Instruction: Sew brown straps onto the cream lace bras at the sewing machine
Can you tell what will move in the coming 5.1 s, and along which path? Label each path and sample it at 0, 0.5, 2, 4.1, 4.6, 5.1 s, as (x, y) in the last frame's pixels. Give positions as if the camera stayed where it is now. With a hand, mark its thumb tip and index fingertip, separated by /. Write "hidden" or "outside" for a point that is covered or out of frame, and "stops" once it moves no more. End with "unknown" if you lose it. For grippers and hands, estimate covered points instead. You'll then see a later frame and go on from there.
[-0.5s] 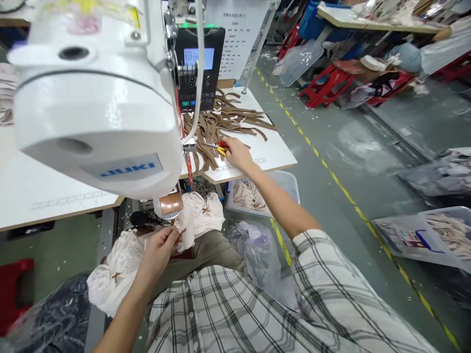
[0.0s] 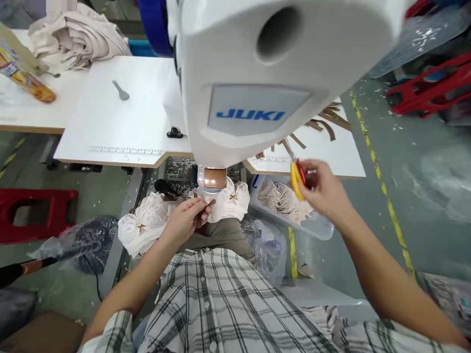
red and yellow scissors: (296, 174) (237, 222) (264, 196) hidden hidden hidden
cream lace bra with brown straps: (215, 208) (215, 212) (206, 210) (197, 183) stops
left hand: (209, 200)/(208, 208) (213, 204)/(212, 212) (202, 199)/(205, 209) (215, 202)/(206, 175) stops
right hand: (290, 179)/(294, 166) (242, 230)/(238, 216) (263, 197)/(260, 185) unknown

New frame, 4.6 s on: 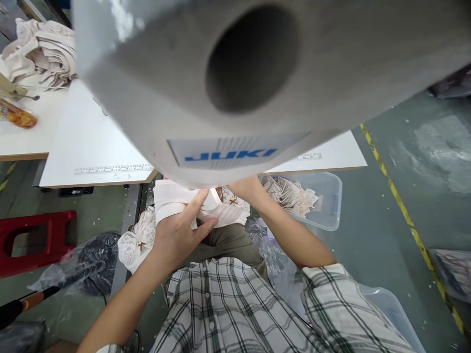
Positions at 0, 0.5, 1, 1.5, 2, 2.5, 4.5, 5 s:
cream lace bra with brown straps: (191, 200) (190, 201) (198, 204) (207, 205) (207, 204) (221, 225) (241, 238) (233, 236)
left hand: (213, 218)/(201, 191) (212, 217)/(201, 190) (211, 220)/(202, 192) (211, 218)/(200, 193) (210, 217)/(192, 186) (245, 264)/(232, 224) (168, 225)/(168, 223) (170, 227)/(170, 220)

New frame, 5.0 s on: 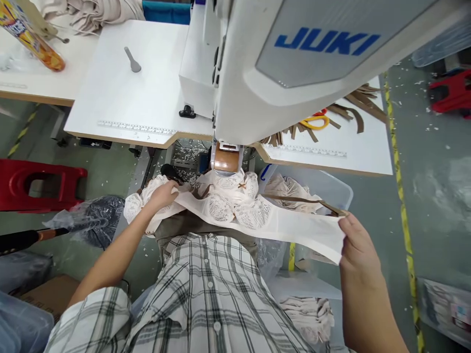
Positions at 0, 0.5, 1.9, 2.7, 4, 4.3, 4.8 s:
cream lace bra with brown straps: (237, 210) (245, 190) (298, 247) (244, 223) (243, 218) (247, 213) (238, 208)
left hand: (177, 193)/(178, 187) (175, 170)/(171, 163) (289, 237)/(288, 216) (244, 206)/(236, 218) (228, 213)/(222, 218) (203, 202)/(200, 202) (227, 190)/(232, 190)

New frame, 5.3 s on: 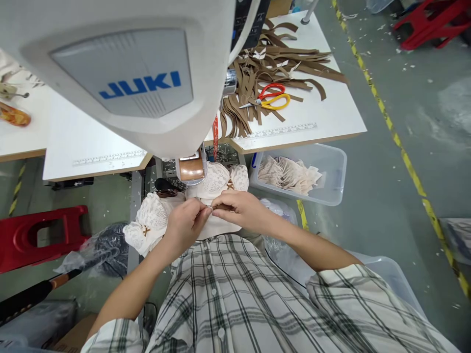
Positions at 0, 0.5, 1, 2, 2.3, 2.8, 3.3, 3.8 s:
cream lace bra with brown straps: (216, 224) (203, 229) (206, 231) (206, 222) (214, 219) (213, 220) (211, 219) (209, 198)
left hand: (208, 209)/(205, 217) (199, 213)/(203, 215) (199, 218)/(204, 219) (200, 206)/(204, 207) (204, 212)/(209, 210) (208, 210)/(209, 210) (206, 203)/(203, 211) (175, 188)/(190, 176)
right hand: (213, 213)/(213, 214) (211, 223)/(210, 224) (209, 228)/(208, 230) (210, 209)/(205, 211) (212, 197)/(213, 203) (215, 210)/(214, 216) (211, 203)/(209, 204) (194, 172)/(203, 178)

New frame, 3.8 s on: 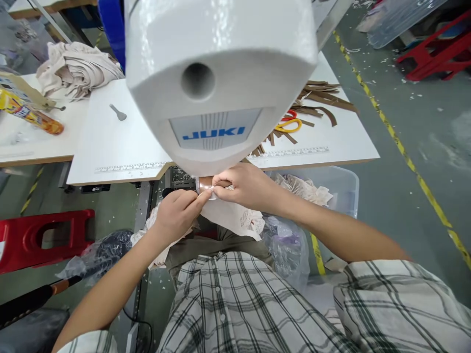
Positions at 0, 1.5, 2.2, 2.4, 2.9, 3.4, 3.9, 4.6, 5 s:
cream lace bra with brown straps: (230, 214) (234, 200) (236, 197) (241, 197) (237, 197) (223, 200) (186, 242) (206, 234) (213, 232)
left hand: (196, 201)/(213, 191) (205, 194)/(211, 182) (206, 192)/(212, 186) (210, 190)/(214, 182) (208, 193)/(212, 181) (200, 198)/(200, 197) (172, 220)/(169, 231) (189, 211)/(193, 215) (198, 210)/(200, 220)

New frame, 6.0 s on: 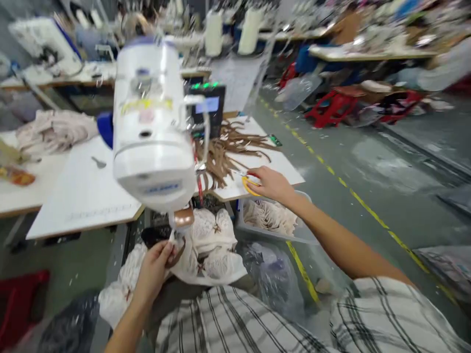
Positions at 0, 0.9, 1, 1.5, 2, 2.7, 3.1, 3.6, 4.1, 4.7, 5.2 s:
red and yellow scissors: (248, 182) (198, 256) (197, 255) (200, 258) (191, 256) (232, 176) (234, 179) stops
cream lace bra with brown straps: (206, 265) (191, 264) (191, 264) (191, 266) (189, 266) (201, 263) (195, 266) (201, 243) (200, 228) stops
left hand: (177, 243)/(177, 252) (177, 244)/(181, 251) (180, 245)/(184, 252) (173, 242)/(176, 253) (175, 243)/(177, 253) (166, 243)/(173, 238) (191, 247)/(186, 257) (187, 233)/(189, 227) (182, 223)/(184, 218) stops
right hand: (249, 185)/(249, 176) (211, 264)/(205, 247) (209, 262)/(204, 246) (211, 265)/(205, 249) (201, 264)/(195, 248) (236, 183)/(234, 177) (200, 277)/(194, 252) (194, 213)/(198, 215) (188, 198)/(191, 199) (188, 196)/(188, 196) (189, 195)/(188, 196)

